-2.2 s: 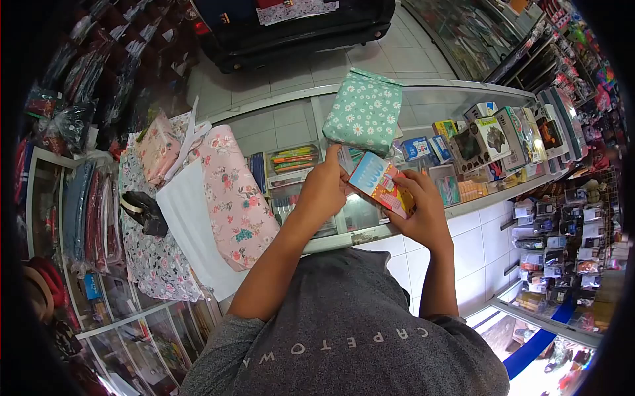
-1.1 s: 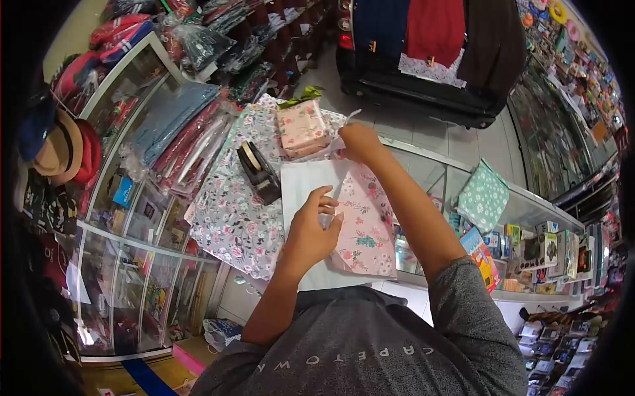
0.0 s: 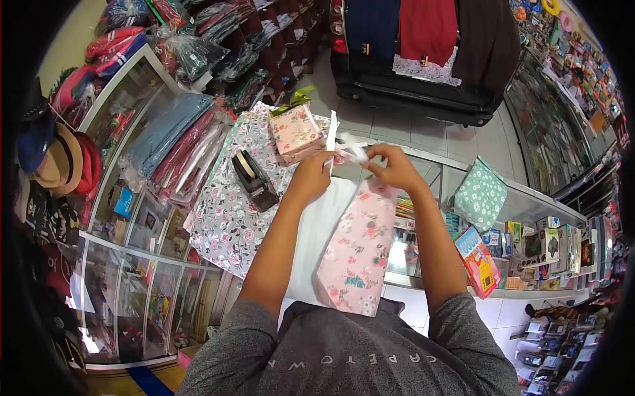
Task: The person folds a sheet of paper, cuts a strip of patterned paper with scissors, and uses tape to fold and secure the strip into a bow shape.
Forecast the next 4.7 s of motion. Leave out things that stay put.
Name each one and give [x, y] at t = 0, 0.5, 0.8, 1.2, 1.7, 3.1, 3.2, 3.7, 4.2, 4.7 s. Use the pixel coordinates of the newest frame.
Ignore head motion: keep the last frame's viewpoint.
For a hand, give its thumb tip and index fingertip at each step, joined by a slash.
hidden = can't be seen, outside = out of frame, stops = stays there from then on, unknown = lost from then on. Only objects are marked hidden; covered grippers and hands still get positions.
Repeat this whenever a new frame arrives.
pink floral wrapping sheet with white back: [339, 243] [339, 243] [339, 243] [339, 243] [339, 243] [336, 231] [339, 233] [361, 232] [369, 226] [370, 225]
pink floral gift box with green bow: [297, 133] [297, 133] [295, 131] [298, 129] [310, 129] [306, 132] stops
pink floral paper strip with white back: [351, 151] [346, 101] [320, 157] [323, 146] [336, 150] [378, 154] [398, 180] [430, 223] [466, 209] [455, 204]
left hand: [329, 162]/[333, 154] [332, 177]/[329, 161] [329, 178]/[330, 163] [323, 171]/[325, 168] [327, 171]/[325, 167] [387, 246]/[390, 213] [405, 239]/[392, 209] [420, 245]/[427, 216] [437, 258]/[441, 219] [439, 256]/[441, 219]
right hand: [369, 164]/[368, 161] [336, 107]/[352, 114] [301, 133]/[323, 143] [303, 128]/[321, 137] [322, 129]/[340, 141] [383, 159]/[401, 151] [390, 188]/[406, 175] [433, 242]/[444, 235] [474, 217]/[484, 197] [471, 203]/[470, 198]

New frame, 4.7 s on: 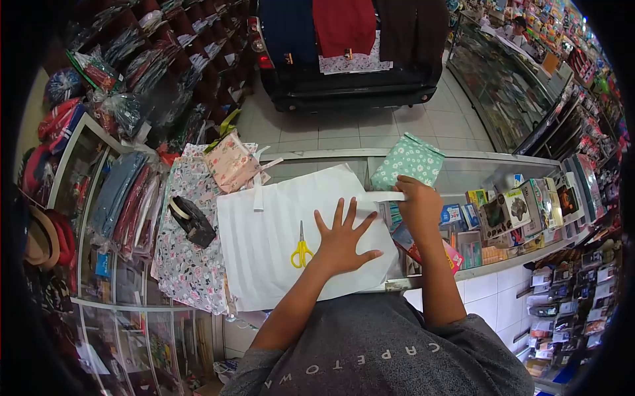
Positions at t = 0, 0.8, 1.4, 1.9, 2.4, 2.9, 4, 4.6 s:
pink floral paper strip with white back: [382, 196] [362, 202] [318, 162] [204, 113] [213, 115] [249, 111] [244, 113] [229, 111]
left hand: [380, 254]/[373, 215] [378, 252]/[362, 214] [299, 246]/[317, 188] [216, 142]/[225, 108] [214, 106]/[225, 100] [240, 115]/[250, 108] [244, 105]/[254, 110] [222, 101]/[231, 98]
right hand: [400, 191]/[399, 186] [385, 201]/[378, 194] [320, 180]/[321, 147] [231, 137]/[224, 107] [257, 131]/[238, 121] [262, 123]/[243, 111] [253, 138]/[236, 128] [259, 108]/[248, 98]

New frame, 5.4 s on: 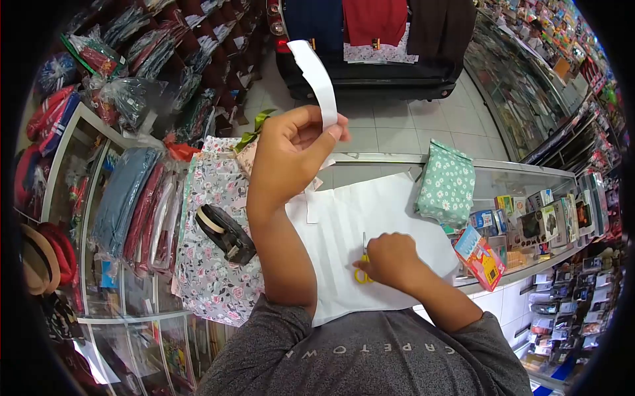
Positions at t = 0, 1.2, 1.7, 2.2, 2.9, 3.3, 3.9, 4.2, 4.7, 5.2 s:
yellow-handled scissors: [364, 262] [378, 257] [481, 118] [383, 77] [381, 125] [362, 140] [359, 148] [357, 152] [355, 165] [353, 167]
pink floral paper strip with white back: [321, 91] [337, 104] [331, 112] [346, 124] [327, 103] [331, 106] [329, 112] [328, 115] [322, 126] [318, 135]
left hand: [339, 128]/[340, 115] [349, 121]/[354, 118] [348, 136]/[356, 136] [359, 156]/[366, 162] [322, 114]/[320, 111] [313, 117]/[313, 116] [311, 124]/[310, 120] [312, 130]/[306, 110] [334, 146]/[321, 85] [335, 149]/[342, 114]
right hand: [355, 268]/[378, 257] [389, 266]/[393, 265] [451, 132]/[458, 117] [377, 104]/[386, 85] [382, 146]/[383, 136] [373, 163]/[366, 156] [365, 173]/[371, 165] [361, 176]/[372, 169] [359, 189]/[366, 178] [359, 188]/[367, 178]

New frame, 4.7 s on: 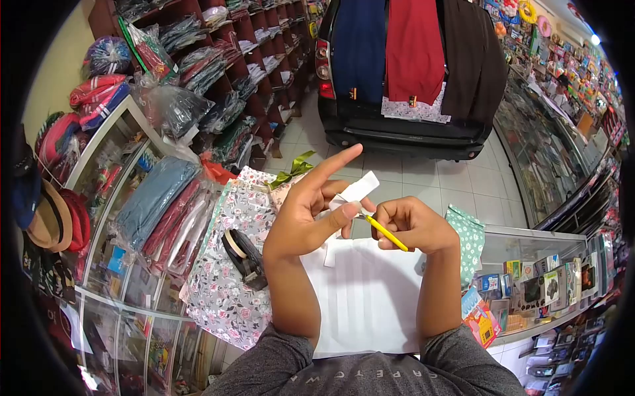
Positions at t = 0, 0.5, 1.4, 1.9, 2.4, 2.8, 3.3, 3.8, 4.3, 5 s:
yellow-handled scissors: [375, 224] [373, 225] [378, 169] [373, 173] [363, 176] [347, 179] [373, 195] [379, 192] [367, 230] [370, 233]
pink floral paper strip with white back: [354, 192] [350, 198] [356, 163] [364, 179] [357, 182] [339, 217] [351, 214] [359, 212] [356, 215] hidden
left hand: [361, 211]/[359, 156] [361, 212]/[371, 183] [354, 175]/[356, 154] [322, 167]/[323, 158] [286, 179]/[263, 160] [323, 211]/[329, 208] [366, 218]/[364, 197] [347, 201]/[349, 175] [321, 209]/[323, 187] [329, 207]/[328, 184]
right hand: [375, 246]/[382, 236] [375, 245]/[384, 236] [369, 181]/[363, 184] [369, 184]/[367, 186] [365, 185]/[360, 188] [349, 184]/[346, 191] [373, 196]/[368, 199] [376, 196]/[374, 199] [377, 233]/[382, 232] [338, 222]/[338, 214]

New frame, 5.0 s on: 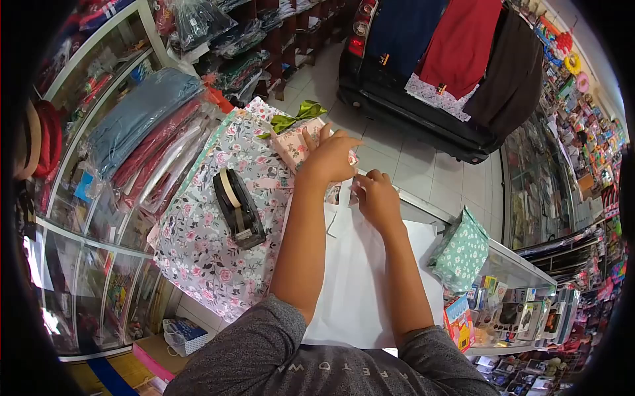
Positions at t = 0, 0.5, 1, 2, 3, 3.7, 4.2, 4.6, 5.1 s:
pink floral gift box with green bow: [303, 147] [309, 144] [312, 142] [315, 145] [322, 149] [320, 146] [315, 145] stops
pink floral paper strip with white back: [340, 208] [340, 208] [348, 199] [376, 210] [447, 186] [395, 179] [391, 178] [388, 178] [382, 167]
left hand: [352, 170]/[356, 144] [351, 173]/[352, 146] [333, 165]/[349, 141] [337, 184]/[352, 160] [361, 187]/[364, 174] [341, 174]/[346, 152] [344, 169]/[345, 151] [342, 163]/[345, 145] [340, 162]/[344, 143]
right hand: [356, 189]/[357, 180] [343, 190]/[353, 189] [345, 190]/[349, 189] [398, 220]/[403, 217] [473, 205]/[469, 198] [341, 198]/[353, 190] [340, 176]/[345, 187] [349, 183]/[347, 179] [337, 188]/[338, 184]

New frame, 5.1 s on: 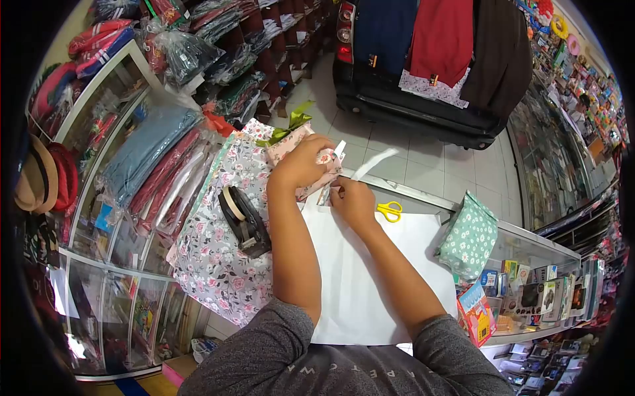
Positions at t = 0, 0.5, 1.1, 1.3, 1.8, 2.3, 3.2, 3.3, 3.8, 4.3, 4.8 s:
pink floral gift box with green bow: [297, 153] [300, 155] [335, 180] stops
yellow-handled scissors: [387, 210] [387, 210] [387, 210] [387, 210] [387, 210] [387, 210] [385, 210] [387, 210] [397, 181] [406, 174] [395, 181]
pink floral paper strip with white back: [370, 164] [384, 178] [424, 164] [411, 161] [376, 117] [450, 149] [371, 119] [373, 115] [369, 121] [389, 143] [377, 147]
left hand: [330, 166]/[332, 148] [335, 174]/[336, 154] [384, 142]/[385, 179] [412, 135]/[417, 166] [380, 107]/[396, 113] [427, 188]/[429, 188] [371, 127]/[370, 123] [371, 128]/[367, 125] [363, 129]/[360, 132] [377, 139]/[376, 138] [366, 145]/[363, 144]
right hand: [334, 192]/[335, 187] [383, 187]/[374, 180] [437, 166]/[437, 140] [421, 188]/[419, 161] [421, 201]/[409, 194] [436, 169]/[431, 155] [395, 216]/[395, 205] [397, 216]/[401, 208] [396, 195]/[405, 192] [399, 195]/[404, 193] [389, 203]/[397, 200]

